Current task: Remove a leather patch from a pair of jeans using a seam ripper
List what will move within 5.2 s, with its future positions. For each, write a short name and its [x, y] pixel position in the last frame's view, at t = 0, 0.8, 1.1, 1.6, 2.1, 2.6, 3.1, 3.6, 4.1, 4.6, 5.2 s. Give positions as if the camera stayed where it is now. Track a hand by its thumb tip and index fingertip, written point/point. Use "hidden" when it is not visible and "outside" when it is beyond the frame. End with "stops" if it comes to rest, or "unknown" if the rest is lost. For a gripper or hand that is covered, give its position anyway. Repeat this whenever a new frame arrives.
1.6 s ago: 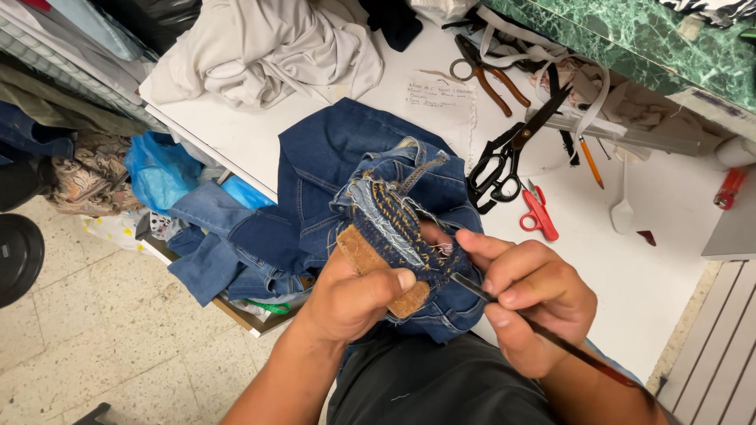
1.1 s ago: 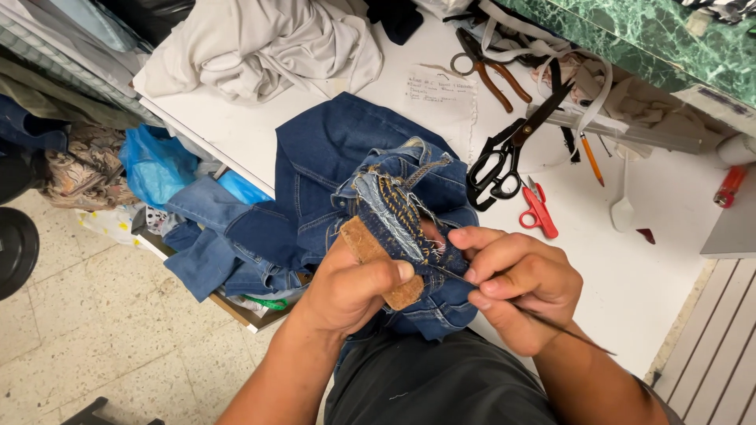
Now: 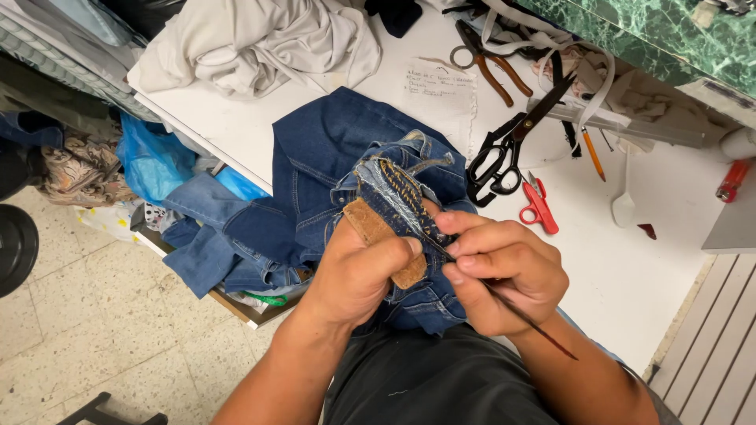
dark blue jeans with leather patch: [364, 198] [374, 198] [371, 203] [368, 202] [368, 202] [371, 202] [357, 210] [360, 214] [360, 207] stops
thin metal blade with red end: [506, 302] [502, 277] [520, 256] [495, 276] [508, 277] [513, 279] [504, 336] [499, 315] [507, 295] [503, 294] [510, 310]
left hand: [414, 247]/[436, 217] [425, 274]/[418, 250] [397, 234]/[389, 246] [413, 246]/[402, 262] [404, 246]/[417, 266] [396, 248]/[362, 213] [403, 304]/[408, 270] [399, 275]/[404, 258] [402, 256]/[405, 257] [401, 265]/[400, 250] [415, 259]/[415, 248]
right hand: [452, 266]/[465, 266] [429, 252]/[450, 243] [430, 235]/[461, 231] [423, 234]/[453, 242] [433, 237]/[460, 236] [472, 248]/[450, 224] [454, 309]/[436, 304] [447, 294]/[456, 290] [455, 275]/[462, 270] [456, 281]/[465, 271] [455, 287]/[466, 282]

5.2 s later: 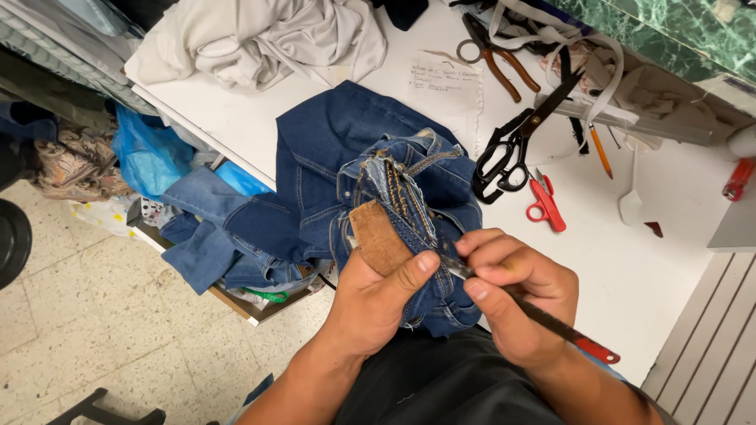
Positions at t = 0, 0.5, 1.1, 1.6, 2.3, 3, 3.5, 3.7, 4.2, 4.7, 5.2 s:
dark blue jeans with leather patch: [373, 198] [380, 197] [360, 199] [368, 197] [384, 164] [356, 90] [347, 131] [350, 133] [355, 129] [372, 134] [369, 117]
thin metal blade with red end: [529, 309] [541, 284] [485, 238] [494, 240] [516, 251] [495, 245] [475, 235] [489, 242] [527, 247] [495, 223] [502, 232]
left hand: [430, 257]/[428, 246] [447, 279]/[449, 216] [400, 272]/[413, 216] [432, 258]/[413, 220] [450, 216]/[432, 255] [430, 141]/[418, 167] [426, 188]/[409, 197] [428, 204]/[410, 210] [445, 189]/[434, 208] [437, 195]/[436, 214] [430, 198]/[434, 215]
right hand: [472, 286]/[484, 281] [492, 276]/[498, 265] [445, 247]/[447, 240] [435, 232]/[455, 214] [461, 219]/[486, 222] [467, 185]/[463, 173] [438, 188]/[467, 197] [437, 200]/[475, 200] [473, 185]/[519, 189] [451, 184]/[478, 178] [457, 181]/[482, 181]

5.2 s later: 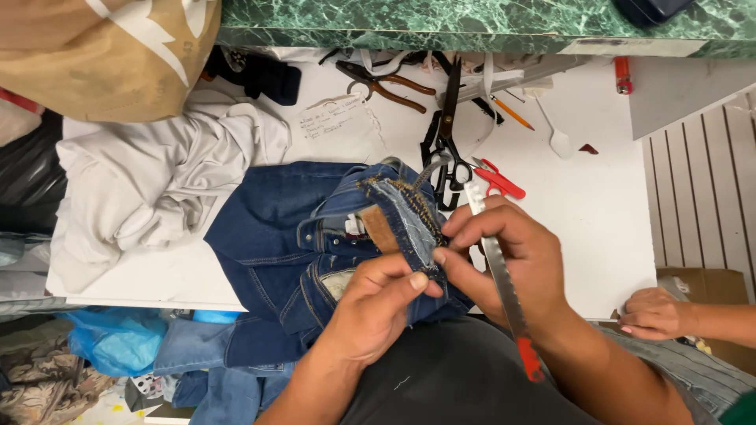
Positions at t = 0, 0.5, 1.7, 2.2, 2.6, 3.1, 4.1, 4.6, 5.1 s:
dark blue jeans with leather patch: [331, 242] [318, 238] [311, 242] [312, 245] [313, 247] [324, 246] [327, 234] [324, 236] [309, 234]
thin metal blade with red end: [503, 281] [510, 330] [487, 296] [487, 311] [492, 278] [514, 256] [500, 272] [543, 319] [496, 313]
left hand: [425, 278]/[436, 289] [415, 256]/[426, 268] [406, 234]/[381, 281] [405, 242]/[388, 283] [419, 262]/[392, 287] [422, 253]/[415, 263] [403, 258]/[404, 276] [410, 273]/[412, 272] [394, 255]/[388, 279]
right hand: [438, 253]/[460, 246] [466, 297]/[434, 277] [437, 270]/[445, 266] [440, 282]/[455, 282] [425, 247]/[443, 232] [433, 233]/[462, 233] [435, 231]/[451, 229] [495, 287]/[462, 284] [442, 284]/[457, 280]

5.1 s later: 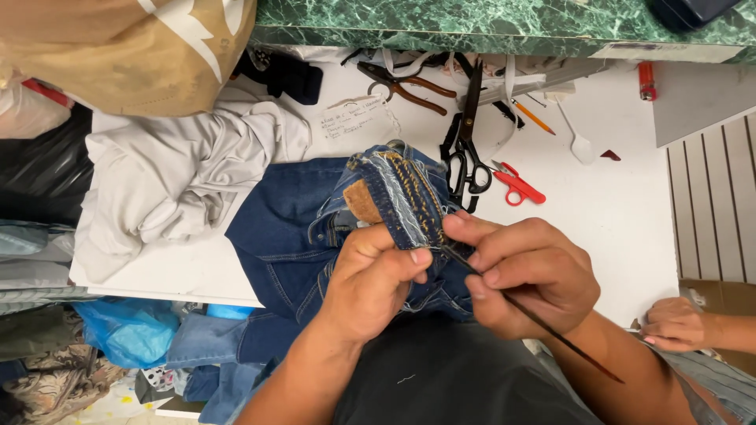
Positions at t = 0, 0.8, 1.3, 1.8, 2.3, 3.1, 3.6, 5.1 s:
dark blue jeans with leather patch: [340, 230] [338, 233] [339, 234] [333, 234] [332, 235] [338, 233] [349, 231] [324, 242]
thin metal blade with red end: [532, 314] [526, 300] [515, 293] [506, 310] [500, 302] [512, 308] [539, 294] [516, 318]
left hand: [424, 254]/[416, 278] [424, 251]/[415, 268] [428, 252]/[413, 270] [414, 261]/[401, 280] [418, 254]/[434, 240] [412, 276]/[434, 249] [413, 270]/[435, 248] [377, 258]/[394, 277]
right hand: [476, 284]/[492, 280] [471, 273]/[487, 274] [471, 267]/[485, 270] [462, 283]/[477, 282] [447, 270]/[458, 276] [453, 279]/[466, 283] [481, 266]/[497, 265] [454, 302]/[432, 284]

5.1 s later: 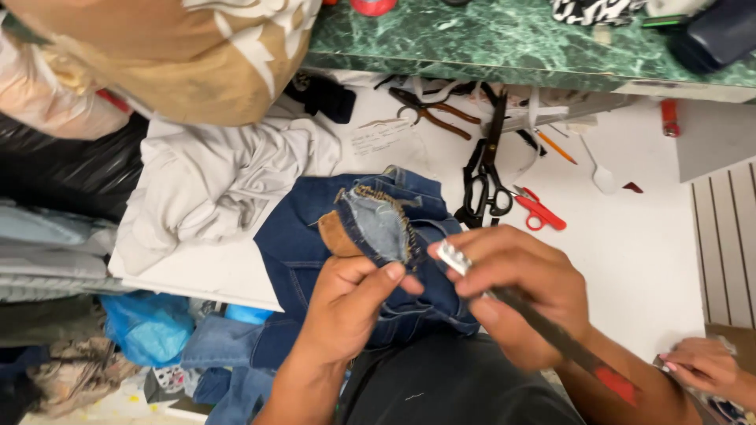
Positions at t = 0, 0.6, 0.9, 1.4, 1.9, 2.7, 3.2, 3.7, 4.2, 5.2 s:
thin metal blade with red end: [536, 321] [508, 331] [507, 326] [504, 323] [510, 324] [495, 269] [498, 241] [524, 325] [524, 335] [557, 323]
left hand: [404, 264]/[419, 284] [427, 272]/[436, 300] [427, 271]/[431, 305] [422, 272]/[426, 306] [417, 276]/[418, 306] [419, 261]/[406, 289] [420, 246]/[430, 269] [434, 264]/[447, 292] [441, 269]/[445, 304] [437, 272]/[433, 310]
right hand: [480, 302]/[458, 287] [455, 301]/[469, 297] [465, 300]/[481, 308] [458, 295]/[471, 295] [465, 295]/[476, 293] [428, 249]/[443, 239] [439, 227]/[448, 210] [482, 296]/[493, 281] [486, 303]/[497, 308] [532, 302]/[540, 287]

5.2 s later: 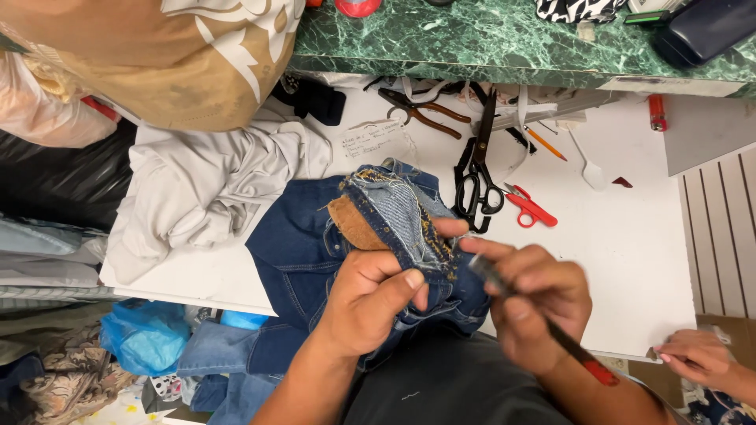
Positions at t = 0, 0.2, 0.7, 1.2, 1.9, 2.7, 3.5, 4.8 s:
thin metal blade with red end: [543, 321] [500, 258] [484, 264] [513, 254] [518, 326] [539, 339] [505, 334] [487, 316]
left hand: [423, 274]/[421, 312] [413, 263]/[416, 291] [413, 255]/[411, 292] [424, 243]/[427, 276] [431, 275]/[430, 312] [432, 279]/[426, 317] [426, 283]/[427, 318] [393, 278]/[391, 306]
right hand: [518, 301]/[526, 286] [447, 250]/[457, 230] [431, 257]/[451, 247] [463, 236]/[480, 227] [472, 301]/[479, 290] [505, 319]/[508, 320] [466, 304]/[466, 303] [455, 298]/[458, 302]

